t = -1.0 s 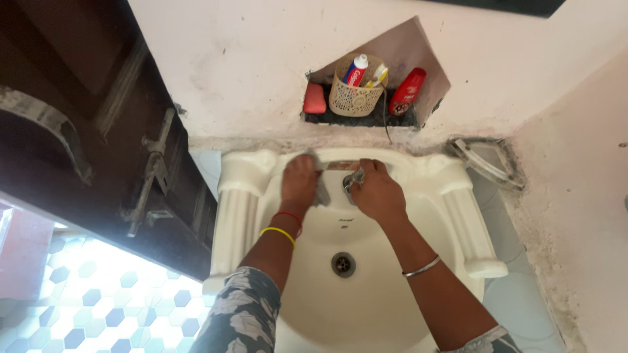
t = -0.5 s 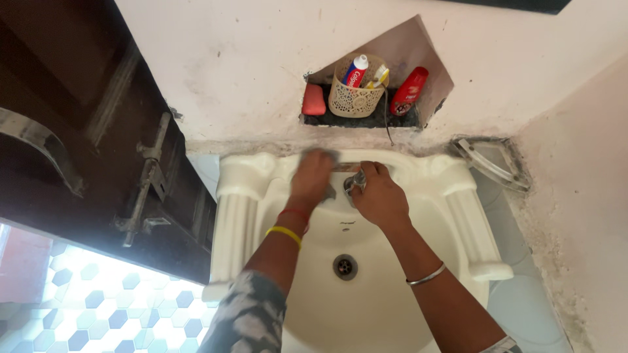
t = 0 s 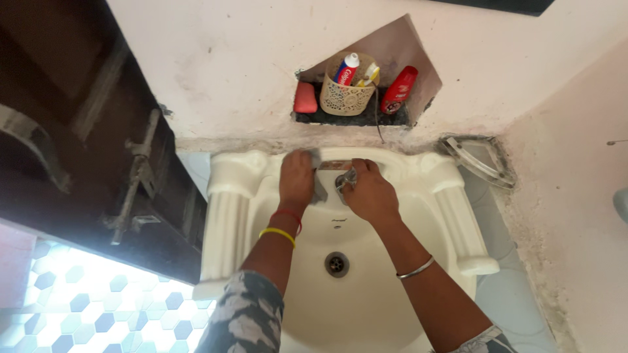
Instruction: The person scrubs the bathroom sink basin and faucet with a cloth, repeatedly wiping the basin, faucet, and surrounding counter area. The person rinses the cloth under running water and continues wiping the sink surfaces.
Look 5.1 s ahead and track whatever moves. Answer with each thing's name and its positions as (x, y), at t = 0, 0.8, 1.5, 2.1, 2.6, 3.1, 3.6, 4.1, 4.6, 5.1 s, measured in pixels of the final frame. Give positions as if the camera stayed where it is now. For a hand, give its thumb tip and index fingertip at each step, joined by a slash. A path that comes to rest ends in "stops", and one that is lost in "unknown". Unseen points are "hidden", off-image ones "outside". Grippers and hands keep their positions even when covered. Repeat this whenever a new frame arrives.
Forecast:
grey cleaning cloth: (316, 176) (301, 188) (313, 173) (312, 214) (338, 156) (300, 184) (334, 171) (292, 192) (318, 195) (420, 196)
left hand: (311, 167)/(309, 156) (293, 182)/(287, 169) (318, 188)/(315, 176) (309, 201)/(311, 200) (337, 169)/(350, 153) (295, 181)/(284, 166) (333, 171)/(337, 160) (278, 193)/(274, 189) (303, 189)/(303, 182) (394, 181)/(405, 161)
right hand: (347, 186)/(356, 161) (346, 186)/(354, 160) (347, 185)/(353, 164) (346, 190)/(353, 165) (342, 187)/(352, 162) (344, 189)/(353, 164) (344, 190)/(352, 166) (346, 194)/(354, 167) (348, 182)/(357, 166) (436, 194)/(422, 183)

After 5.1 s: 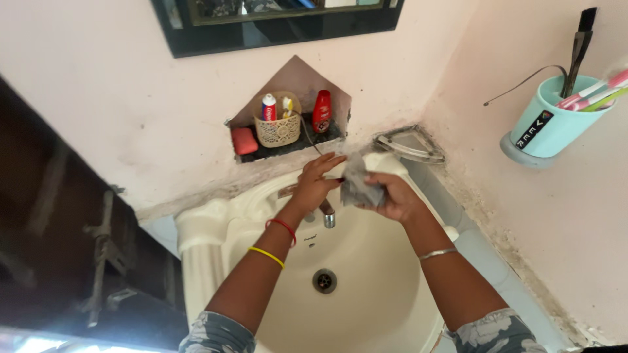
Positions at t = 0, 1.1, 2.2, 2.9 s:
grey cleaning cloth: (358, 184) (339, 179) (338, 181) (329, 155)
left hand: (334, 180)/(337, 161) (324, 186)/(303, 162) stops
right hand: (368, 178)/(356, 173) (325, 174)/(316, 157) (327, 163)/(332, 152) (326, 144)/(325, 140)

